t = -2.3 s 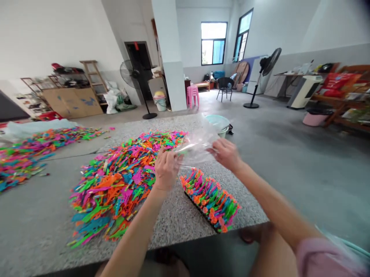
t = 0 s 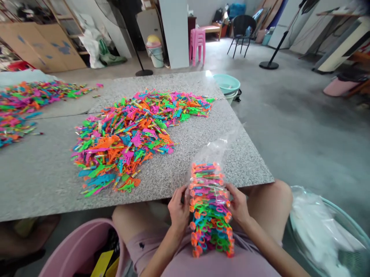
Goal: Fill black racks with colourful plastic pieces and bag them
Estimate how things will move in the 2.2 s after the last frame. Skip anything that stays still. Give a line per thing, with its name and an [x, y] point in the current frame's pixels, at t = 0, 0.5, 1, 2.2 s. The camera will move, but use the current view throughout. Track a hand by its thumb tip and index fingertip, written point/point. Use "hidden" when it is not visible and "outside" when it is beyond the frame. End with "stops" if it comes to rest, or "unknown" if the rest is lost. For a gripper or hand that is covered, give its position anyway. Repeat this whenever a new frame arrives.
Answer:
clear plastic bag: [209, 175] [208, 184] [203, 187] [209, 197]
left hand: [189, 195]/[190, 192] [185, 221]/[190, 220] [181, 205]/[178, 222] [186, 173]/[180, 171]
right hand: [224, 196]/[220, 189] [233, 222]/[226, 218] [229, 203]/[236, 215] [235, 161]/[254, 174]

